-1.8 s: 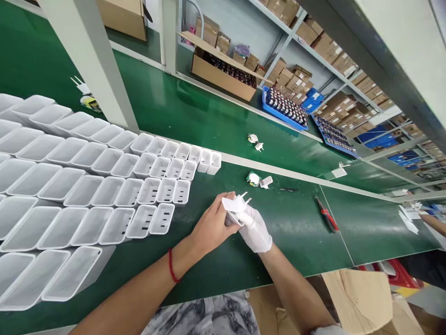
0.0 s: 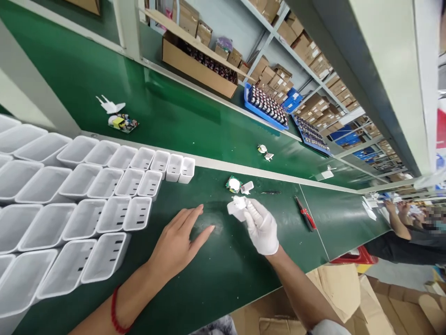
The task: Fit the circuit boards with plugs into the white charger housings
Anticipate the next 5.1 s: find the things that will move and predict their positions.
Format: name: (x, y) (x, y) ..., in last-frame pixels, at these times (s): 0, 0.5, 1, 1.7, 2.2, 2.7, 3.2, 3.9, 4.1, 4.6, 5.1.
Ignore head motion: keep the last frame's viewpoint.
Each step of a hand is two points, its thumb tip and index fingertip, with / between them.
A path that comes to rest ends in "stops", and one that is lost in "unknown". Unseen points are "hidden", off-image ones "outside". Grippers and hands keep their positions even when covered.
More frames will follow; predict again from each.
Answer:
white charger housing with board and plug: (238, 207) (258, 141) (312, 170) stops
white charger housing: (187, 169) (187, 169) (188, 164) (208, 222) (209, 217) (208, 218) stops
circuit board with white plug: (264, 152) (264, 152) (264, 159) (262, 185) (223, 217) (215, 216) (215, 219) stops
left hand: (208, 226)/(205, 207) (198, 221)/(204, 204) (189, 185)/(192, 173) (204, 235)/(206, 224) (209, 227)/(209, 204) (210, 226)/(210, 203) (208, 228)/(212, 208) (210, 229)/(212, 206) stops
right hand: (246, 210)/(242, 195) (253, 145)/(252, 144) unknown

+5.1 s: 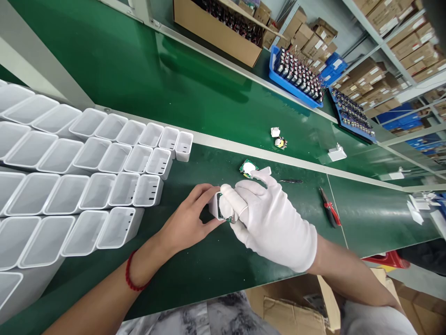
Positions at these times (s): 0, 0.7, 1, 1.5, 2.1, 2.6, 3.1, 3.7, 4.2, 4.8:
white charger housing: (216, 206) (217, 207) (217, 207) (219, 208) (216, 202) (220, 212) (228, 229) (223, 225) (227, 224) (227, 226)
circuit board with white plug: (226, 207) (226, 208) (226, 208) (225, 203) (222, 197) (223, 206) (232, 224) (235, 227) (240, 229) (238, 228)
circuit board with white plug: (279, 140) (279, 140) (279, 140) (304, 139) (315, 147) (265, 204) (258, 209) stops
left hand: (221, 216)/(222, 192) (221, 217)/(223, 193) (220, 216)/(223, 194) (220, 218)/(222, 195) (218, 211)/(218, 185) (223, 222)/(217, 198) (228, 238)/(230, 212) stops
right hand: (237, 210)/(223, 185) (237, 212)/(223, 186) (235, 209)/(224, 186) (291, 144)/(300, 133) (314, 143)/(322, 141) (268, 212)/(275, 189) (254, 234)/(260, 201) (248, 219)/(252, 198) (253, 228)/(259, 201) (246, 232)/(256, 205)

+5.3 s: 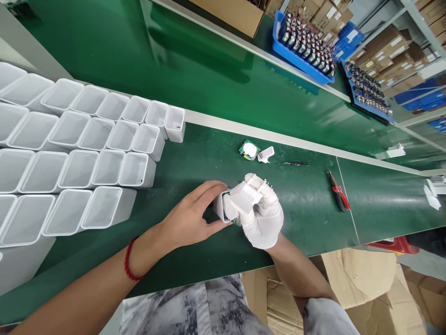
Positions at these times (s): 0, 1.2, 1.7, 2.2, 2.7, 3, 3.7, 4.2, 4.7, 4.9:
white charger housing: (222, 207) (210, 197) (202, 200) (207, 191) (226, 182) (213, 184) (220, 182) (267, 113) (280, 117) (285, 119)
circuit board with white plug: (231, 207) (208, 186) (202, 188) (202, 178) (210, 178) (215, 175) (209, 175) (275, 99) (285, 104) (289, 106)
white charger housing: (175, 123) (175, 123) (175, 123) (175, 123) (175, 123) (175, 123) (175, 123) (175, 123) (178, 120) (183, 144)
circuit board with white plug: hidden outside outside outside outside outside outside outside outside (179, 1)
left hand: (227, 215)/(230, 191) (202, 213)/(197, 197) (185, 232)/(181, 204) (170, 235)/(174, 212) (170, 231)/(171, 208) (168, 230)/(171, 210) (183, 231)/(187, 214) (186, 168)/(185, 141) (192, 155)/(193, 138) (199, 167)/(200, 152)
right hand: (240, 206)/(252, 178) (196, 201)/(190, 193) (195, 225)/(174, 216) (201, 207)/(178, 202) (209, 197)/(190, 188) (214, 200)/(203, 185) (202, 197)/(200, 174) (266, 108)/(273, 93) (236, 79)/(250, 69) (221, 81)/(232, 82)

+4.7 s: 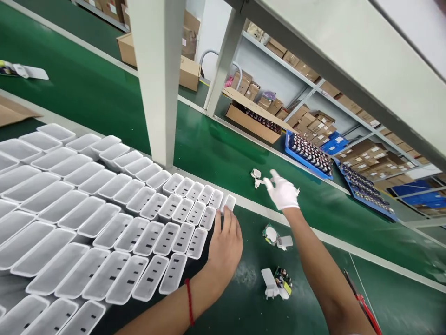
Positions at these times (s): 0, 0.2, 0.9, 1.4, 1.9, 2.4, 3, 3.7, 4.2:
white charger housing: (229, 203) (229, 223) (237, 248) (236, 266) (238, 269) (241, 269) (242, 273) stops
circuit board with white plug: (257, 177) (262, 176) (297, 267) (294, 286) (286, 289) (272, 283) (260, 278) (258, 280) (257, 280)
left hand: (233, 234)/(235, 218) (238, 248)/(239, 232) (236, 257)/(235, 232) (253, 286)/(243, 255) (247, 285)/(245, 262) (246, 285)/(248, 253) (247, 285)/(249, 255) (243, 284)/(250, 260) (243, 286)/(249, 260)
right hand: (268, 179)/(276, 173) (255, 174)/(261, 174) (277, 264)/(272, 228) (284, 274)/(274, 230) (286, 299)/(290, 241) (269, 300)/(287, 258) (263, 292)/(266, 261) (267, 289)/(258, 262) (266, 288)/(258, 262)

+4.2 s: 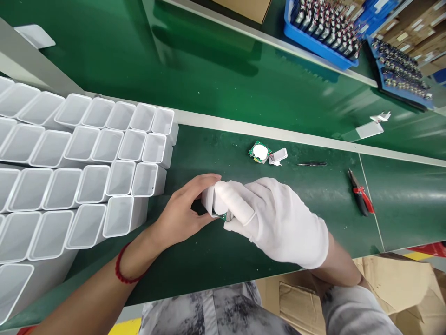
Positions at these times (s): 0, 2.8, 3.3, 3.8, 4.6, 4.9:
white charger housing: (211, 200) hidden (231, 183) (257, 179) (287, 111) (289, 115)
circuit board with white plug: (222, 203) hidden (224, 180) (256, 158) (293, 96) (294, 100)

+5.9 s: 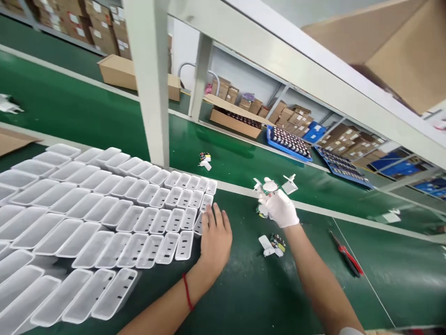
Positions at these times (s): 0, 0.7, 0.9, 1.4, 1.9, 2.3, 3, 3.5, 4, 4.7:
white charger housing: (207, 202) (227, 211) (245, 222) (245, 233) (244, 228) (248, 227) (247, 230) (247, 230) (247, 231) (246, 235)
circuit board with white plug: (268, 187) (372, 242) (380, 242) (281, 221) (276, 213) (265, 220) (258, 224) stops
left hand: (224, 227)/(225, 211) (224, 221)/(231, 217) (238, 230)/(246, 206) (253, 248)/(243, 223) (250, 234)/(249, 220) (251, 241)/(252, 216) (248, 240)/(252, 218) (245, 241)/(253, 219) (246, 244)/(253, 220) (241, 241)/(245, 223)
right hand: (276, 187)/(264, 181) (295, 205)/(279, 193) (296, 213)/(291, 192) (274, 239)/(292, 196) (281, 225)/(274, 192) (269, 240)/(291, 195) (262, 244)/(278, 203) (260, 247)/(277, 208) (257, 246)/(271, 211) (285, 188)/(288, 185)

